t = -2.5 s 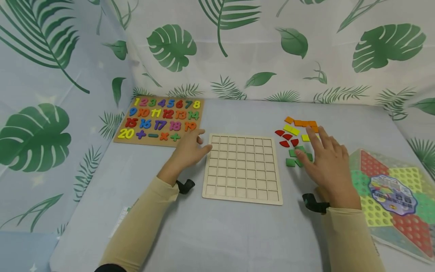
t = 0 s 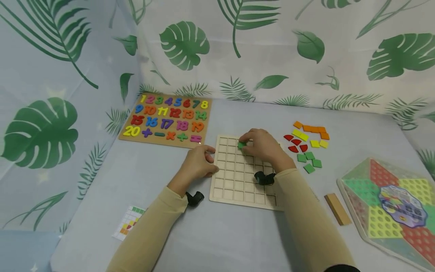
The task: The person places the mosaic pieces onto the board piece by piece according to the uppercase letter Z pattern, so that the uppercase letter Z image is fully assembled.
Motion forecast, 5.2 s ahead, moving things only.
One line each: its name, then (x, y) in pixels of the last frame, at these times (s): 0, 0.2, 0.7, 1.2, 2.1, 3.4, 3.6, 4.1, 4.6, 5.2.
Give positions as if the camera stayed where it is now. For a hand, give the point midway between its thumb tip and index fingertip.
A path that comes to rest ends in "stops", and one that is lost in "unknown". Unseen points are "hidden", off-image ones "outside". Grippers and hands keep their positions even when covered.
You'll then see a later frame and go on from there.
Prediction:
green square tile: (242, 145) (235, 143) stops
green square tile: (302, 158) (302, 158) (302, 158) (302, 158) (301, 155) (280, 150) (266, 146) (243, 142) stops
right hand: (249, 145) (242, 142) (237, 140) (245, 140) (297, 152) (286, 150) (273, 146) (249, 142) (247, 142) (261, 144)

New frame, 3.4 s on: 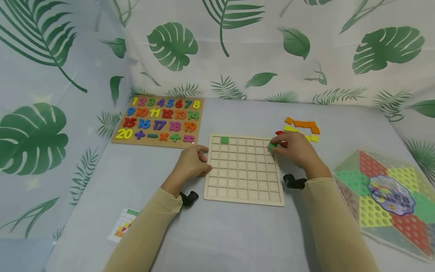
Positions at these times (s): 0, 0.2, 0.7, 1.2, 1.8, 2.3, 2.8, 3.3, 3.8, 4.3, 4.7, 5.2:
green square tile: (271, 147) (258, 143) (235, 140) stops
green square tile: (308, 158) (308, 158) (308, 158) (308, 158) (308, 158) (308, 158) (308, 158) (309, 156) (307, 157) (306, 156) (297, 148) (259, 140)
right hand: (278, 147) (265, 143) (242, 140) (239, 140) (253, 142) (289, 149) (314, 157) (315, 158) (313, 157) (312, 157) (302, 150) (264, 141)

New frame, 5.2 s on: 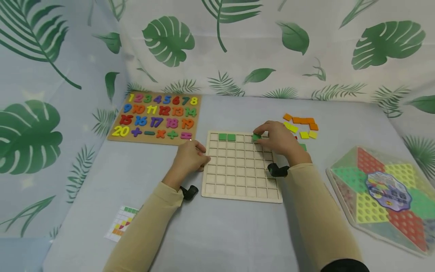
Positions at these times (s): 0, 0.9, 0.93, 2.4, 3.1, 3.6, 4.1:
green square tile: (257, 138) (240, 138) stops
green square tile: (299, 160) (299, 160) (299, 160) (299, 159) (289, 151) (259, 142) (249, 139)
right hand: (262, 138) (247, 138) (248, 138) (303, 161) (295, 152) (265, 142) (255, 138)

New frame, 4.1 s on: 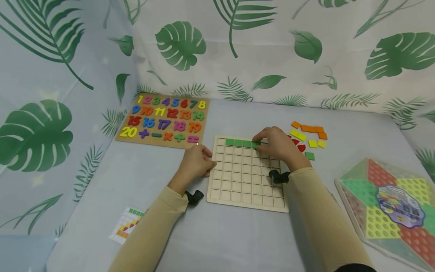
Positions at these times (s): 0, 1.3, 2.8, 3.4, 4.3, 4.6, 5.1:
green square tile: (310, 156) hidden (285, 148) (266, 145) stops
right hand: (263, 144) (298, 151) (292, 148) (272, 145) (274, 144) (290, 146) (308, 151)

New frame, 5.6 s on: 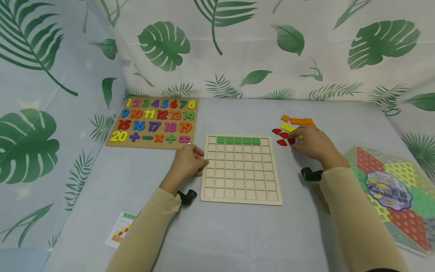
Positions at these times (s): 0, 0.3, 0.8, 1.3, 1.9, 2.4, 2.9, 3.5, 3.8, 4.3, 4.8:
red quarter-circle tile: (291, 141) (291, 140) (282, 141) (259, 146) (256, 147) stops
yellow square tile: (302, 136) (302, 136) (302, 136) (302, 136) (302, 136) (302, 136) (302, 136) (302, 136) (301, 136) (290, 135) (265, 141)
right hand: (298, 142) (296, 144) (287, 144) (264, 149) (261, 150) (272, 145) (296, 140) (310, 137) (307, 137) (296, 137) (271, 142)

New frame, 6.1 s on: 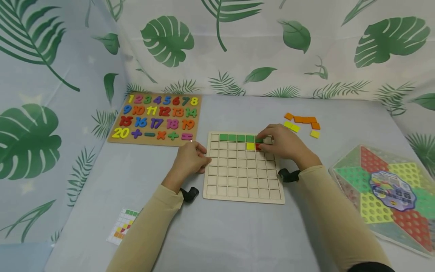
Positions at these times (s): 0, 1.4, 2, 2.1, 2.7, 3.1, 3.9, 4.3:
red quarter-circle tile: hidden (284, 141) (286, 139) (286, 139) (275, 142) (259, 152) (251, 152) (250, 154)
right hand: (265, 143) (291, 142) (289, 142) (289, 142) (279, 147) (263, 155) (254, 155) (256, 154)

